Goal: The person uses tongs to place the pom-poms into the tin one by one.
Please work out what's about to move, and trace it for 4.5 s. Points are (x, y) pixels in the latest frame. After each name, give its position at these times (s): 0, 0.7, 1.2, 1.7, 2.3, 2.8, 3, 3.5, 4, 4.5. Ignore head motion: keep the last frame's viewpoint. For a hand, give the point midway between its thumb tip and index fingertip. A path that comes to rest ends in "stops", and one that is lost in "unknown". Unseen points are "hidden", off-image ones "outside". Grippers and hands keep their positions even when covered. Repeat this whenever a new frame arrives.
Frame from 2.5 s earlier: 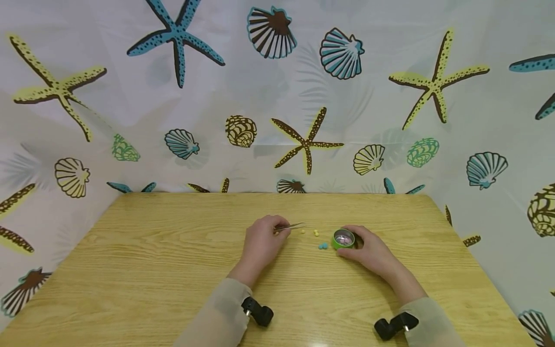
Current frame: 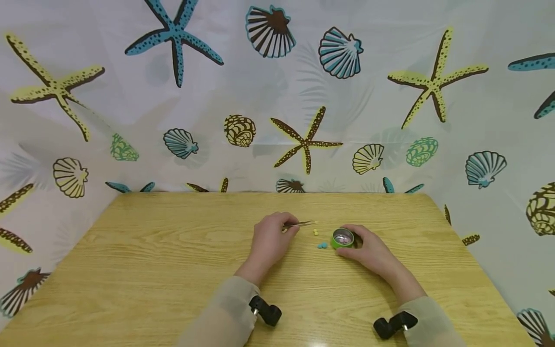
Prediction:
metal tweezers: (299, 224) (321, 233) (321, 235) (302, 228) (302, 232) (302, 233) (301, 234) (300, 230) (300, 232) (298, 227)
yellow pom-pom: (316, 222) (336, 233) hidden hidden hidden hidden hidden hidden hidden hidden
left hand: (283, 220) (301, 229) (301, 231) (285, 224) (285, 227) (284, 229) (284, 229) (284, 226) (284, 228) (283, 223)

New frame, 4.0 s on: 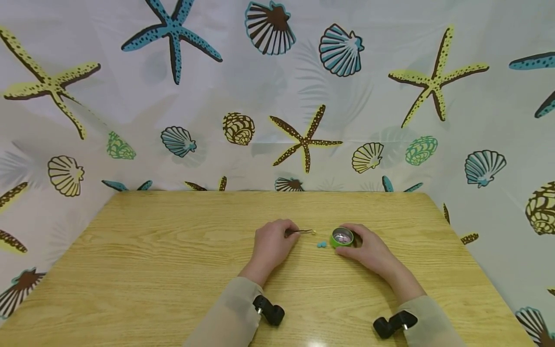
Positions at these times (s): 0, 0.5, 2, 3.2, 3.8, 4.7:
metal tweezers: (299, 231) (297, 226) (324, 235) (301, 227) (297, 231) (296, 234)
yellow pom-pom: (314, 231) (313, 224) (338, 236) hidden hidden hidden
left hand: (283, 227) (282, 222) (304, 230) (283, 223) (281, 227) (280, 229)

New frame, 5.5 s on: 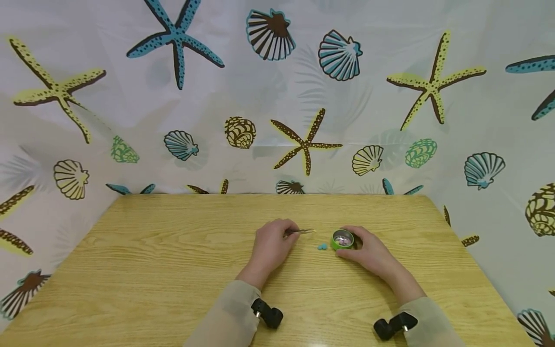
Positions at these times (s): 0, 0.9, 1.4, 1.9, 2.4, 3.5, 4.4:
metal tweezers: (299, 231) (323, 232) (324, 234) (318, 233) (305, 236) (309, 244) (302, 238)
yellow pom-pom: (313, 230) (338, 233) (339, 237) hidden hidden hidden hidden
blue pom-pom: (324, 247) (324, 247) (324, 247) (324, 247) (324, 247) (325, 246) (317, 238)
left hand: (283, 227) (304, 228) (304, 230) (298, 228) (289, 231) (291, 239) (284, 233)

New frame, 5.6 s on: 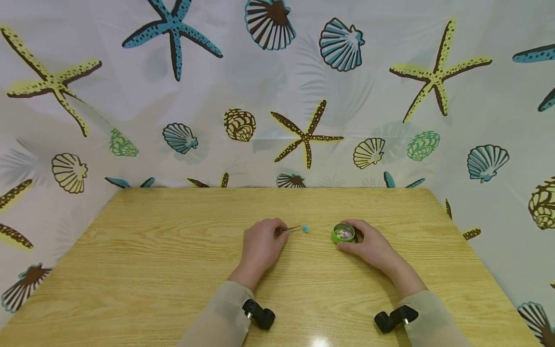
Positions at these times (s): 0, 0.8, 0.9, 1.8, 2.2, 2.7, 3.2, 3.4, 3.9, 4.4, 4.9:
metal tweezers: (290, 228) (289, 226) (291, 225) (314, 223) (322, 229) (320, 231) (308, 224) (299, 222) (288, 221) (285, 224) (285, 225)
blue pom-pom: (305, 227) (304, 223) (306, 223) (329, 223) (338, 230) (336, 232) hidden hidden hidden hidden hidden
left hand: (273, 225) (272, 223) (273, 223) (295, 221) (302, 226) (300, 226) (291, 222) (283, 219) (273, 218) (270, 221) (270, 222)

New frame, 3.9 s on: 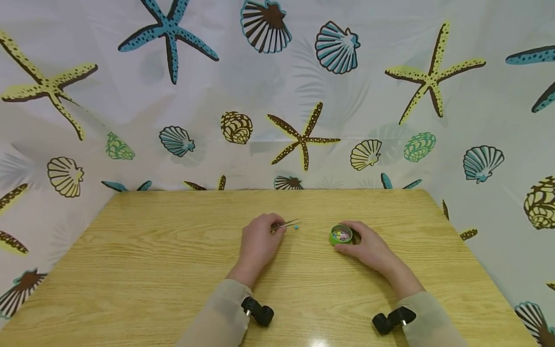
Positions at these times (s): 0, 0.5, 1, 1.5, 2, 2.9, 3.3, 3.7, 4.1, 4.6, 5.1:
metal tweezers: (285, 224) (283, 226) (283, 228) (284, 228) (287, 225) (308, 224) (319, 226) (323, 230) (322, 231) (318, 229) (299, 225)
blue pom-pom: (297, 227) (297, 227) (297, 227) (297, 227) (301, 224) (323, 222) (333, 226) (337, 230) hidden hidden hidden
left hand: (270, 221) (268, 223) (267, 225) (267, 225) (270, 222) (291, 221) (299, 224) (304, 226) (303, 227) (299, 225) (282, 222)

